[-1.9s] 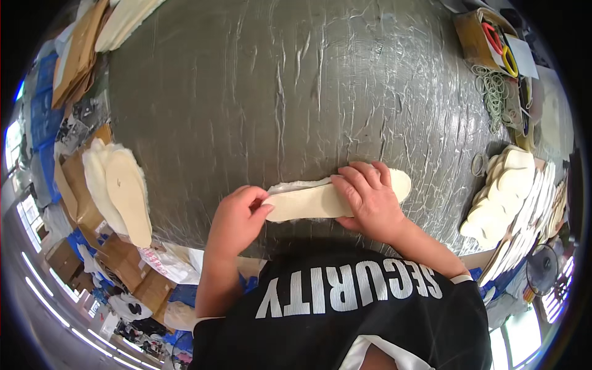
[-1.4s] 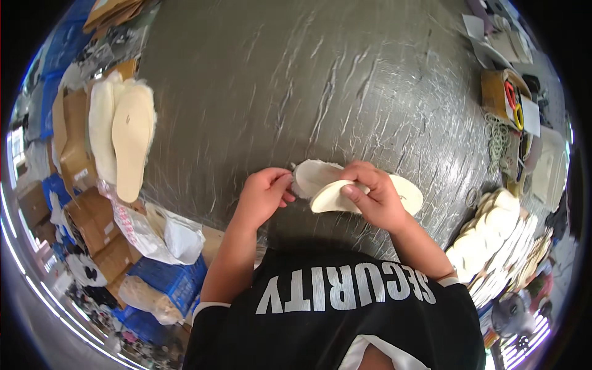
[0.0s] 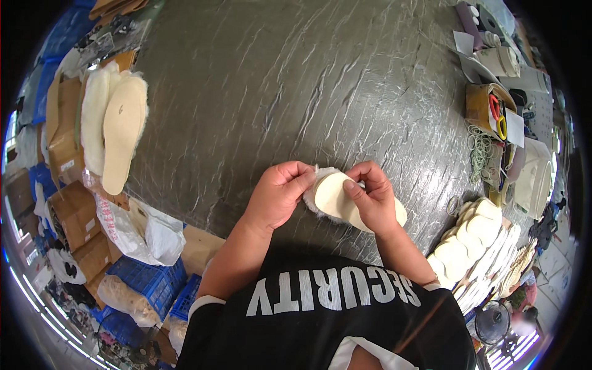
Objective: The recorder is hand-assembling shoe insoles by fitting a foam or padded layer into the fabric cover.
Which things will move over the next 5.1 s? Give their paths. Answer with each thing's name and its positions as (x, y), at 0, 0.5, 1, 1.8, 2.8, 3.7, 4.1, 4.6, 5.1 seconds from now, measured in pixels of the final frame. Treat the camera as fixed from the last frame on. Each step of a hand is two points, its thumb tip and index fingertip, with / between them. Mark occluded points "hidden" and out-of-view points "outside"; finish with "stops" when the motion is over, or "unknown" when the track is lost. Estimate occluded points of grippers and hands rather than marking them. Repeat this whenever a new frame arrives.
cream foam insole: (354, 202) (355, 202) (358, 206) (347, 232) (359, 259) (353, 262) (362, 259) (393, 283) (393, 293)
white fleece insole cover: (326, 213) (323, 208) (331, 186) (330, 224) (340, 247) (349, 258) (355, 283) (388, 290) (388, 300)
left hand: (311, 173)/(317, 176) (315, 177)/(322, 179) (313, 194)/(315, 195) (297, 231)/(289, 231) (331, 245)/(323, 247) (321, 269)/(315, 256) (339, 287)/(352, 239) (369, 286)/(376, 287) (380, 286)/(379, 293)
right hand: (343, 185)/(347, 179) (345, 184)/(350, 180) (339, 197)/(351, 190) (320, 236)/(342, 215) (315, 274)/(337, 250) (325, 271)/(340, 249) (371, 241)/(357, 239) (381, 262)/(370, 254) (380, 282)/(368, 269)

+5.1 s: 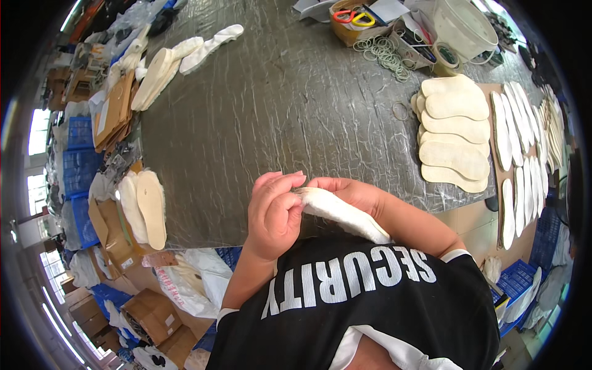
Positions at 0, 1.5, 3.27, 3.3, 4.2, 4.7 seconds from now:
cream foam insole: (342, 203) (327, 202) (327, 208) (327, 207) (330, 201) (332, 195)
white fleece insole cover: (342, 213) (329, 209) (326, 218) (325, 217) (329, 211) (330, 206)
left hand: (305, 197)/(297, 199) (317, 211)/(313, 203) (315, 210)/(317, 205) (314, 210)/(316, 205) (305, 208)/(303, 204) (303, 203)/(305, 199)
right hand: (320, 200)/(306, 197) (354, 212)/(341, 203) (330, 213)/(325, 208) (331, 216)/(324, 209) (353, 208)/(352, 199) (354, 212)/(352, 194)

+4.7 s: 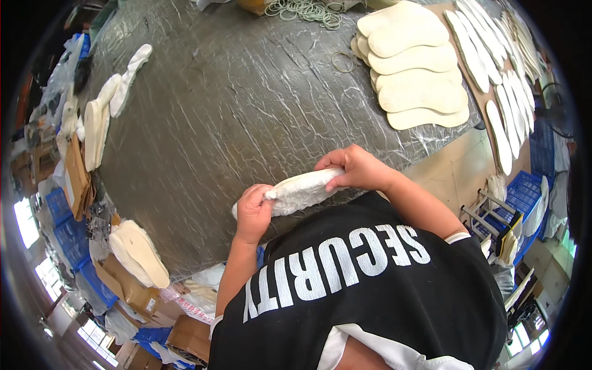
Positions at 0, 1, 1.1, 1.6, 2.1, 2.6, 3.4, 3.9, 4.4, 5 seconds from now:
cream foam insole: (298, 179) (295, 188) (297, 186) (312, 164) (306, 183) (307, 171) (322, 185) (323, 193) (327, 197) (317, 172)
white fleece insole cover: (300, 192) (284, 185) (288, 180) (307, 164) (299, 184) (299, 175) (310, 180) (311, 186) (313, 191) (316, 185)
left hand: (272, 198)/(273, 192) (277, 187)/(291, 180) (283, 198)/(288, 173) (310, 181)/(302, 170) (295, 163)/(297, 169) (275, 141)/(284, 144) (278, 171)/(274, 163) (282, 176)/(279, 170) (285, 174)/(280, 175) (293, 177)/(295, 166)
right hand: (327, 191)/(319, 172) (318, 160)/(313, 157) (319, 163)/(317, 161) (313, 165)/(314, 125) (303, 162)/(303, 117) (284, 140)/(274, 102) (316, 209)/(262, 162) (315, 206)/(268, 170) (313, 213)/(278, 188) (329, 191)/(306, 176)

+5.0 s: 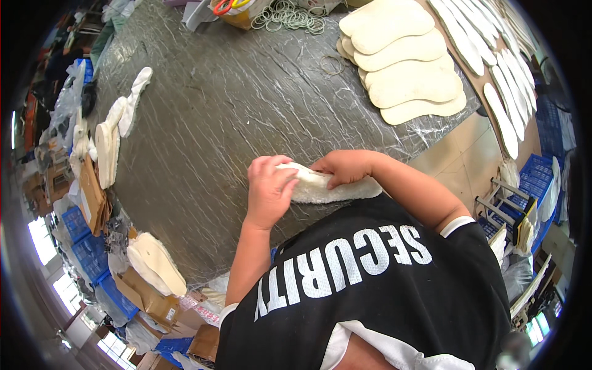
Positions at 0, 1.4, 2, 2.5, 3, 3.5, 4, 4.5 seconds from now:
cream foam insole: (316, 175) (314, 194) (311, 199) (312, 194) hidden hidden hidden hidden
white fleece insole cover: (316, 188) (319, 207) (315, 210) (315, 208) (313, 178) (318, 177) (323, 173) (182, 221)
left hand: (293, 182)/(294, 171) (307, 196)/(310, 194) (306, 209)/(306, 192) (307, 197)/(306, 191) (295, 188)/(288, 163) (299, 181)/(285, 156) (296, 186)/(281, 175) (190, 236)/(178, 222)
right hand: (331, 192)/(308, 180) (323, 202)/(316, 199) (329, 203)/(314, 200) (327, 202)/(320, 196) (306, 174)/(294, 159) (312, 190)/(296, 168) (328, 171)/(324, 152) (234, 206)/(219, 196)

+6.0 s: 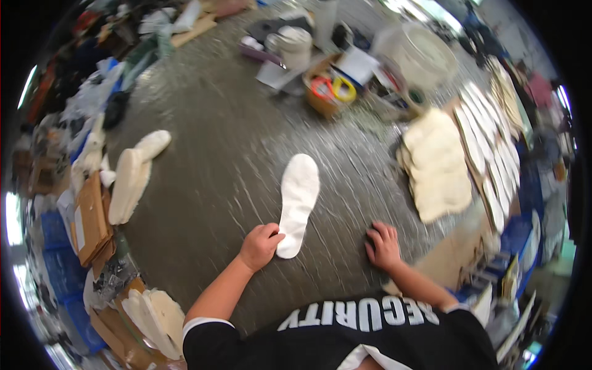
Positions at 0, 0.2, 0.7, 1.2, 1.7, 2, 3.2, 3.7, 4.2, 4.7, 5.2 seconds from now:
white fleece insole cover: (298, 203) (327, 251) (347, 224) stops
cream foam insole marked 6: (441, 190) (441, 190) (441, 190) (449, 189) (459, 212) (407, 239) (349, 248) (350, 248) (348, 248) (353, 248) (354, 246)
left hand: (277, 240)/(280, 237) (278, 271)/(287, 269) (394, 220)/(397, 212) (411, 207)/(413, 194) (409, 245)/(430, 229) (386, 282)/(381, 245) (319, 287)/(319, 258) (319, 286)/(318, 258) (318, 286)/(317, 256) (321, 284)/(322, 253) (329, 282)/(327, 252)
right hand: (366, 245)/(368, 233) (364, 241)/(366, 227) (399, 227)/(406, 218) (409, 226)/(412, 215) (465, 217)/(432, 198) (400, 226)/(388, 216) (363, 246)/(348, 233) (363, 246)/(347, 233) (362, 245)/(346, 232) (364, 245)/(350, 239) (364, 242)/(356, 239)

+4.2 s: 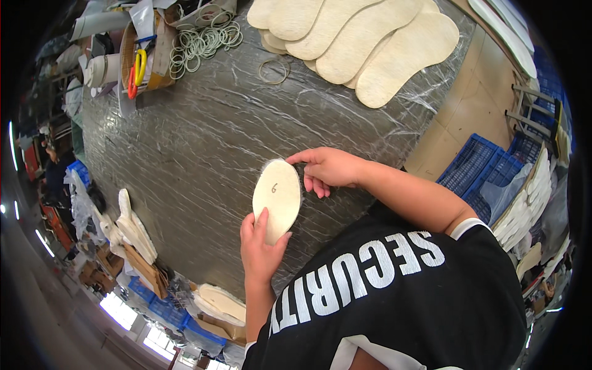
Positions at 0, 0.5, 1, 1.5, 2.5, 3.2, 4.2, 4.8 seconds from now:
white fleece insole cover: (272, 163) (272, 163) (272, 163) (272, 163) (275, 174) (263, 201) (257, 198) (249, 198)
cream foam insole marked 6: (277, 201) (280, 199) (280, 196) (285, 198) (294, 194) (285, 199) (280, 200) (284, 190)
left hand: (286, 238)/(265, 212) (288, 235)/(267, 207) (294, 231)/(272, 204) (291, 232)/(263, 209) (272, 213)/(270, 216) (272, 209)/(269, 211) (262, 204)/(268, 203) (262, 215)/(263, 214)
right hand: (311, 173)/(288, 165) (315, 171)/(301, 168) (313, 168)/(305, 167) (316, 166)/(324, 167) (335, 161)/(342, 157) (284, 196)/(273, 188) (271, 207)/(265, 204) (268, 192)/(266, 186)

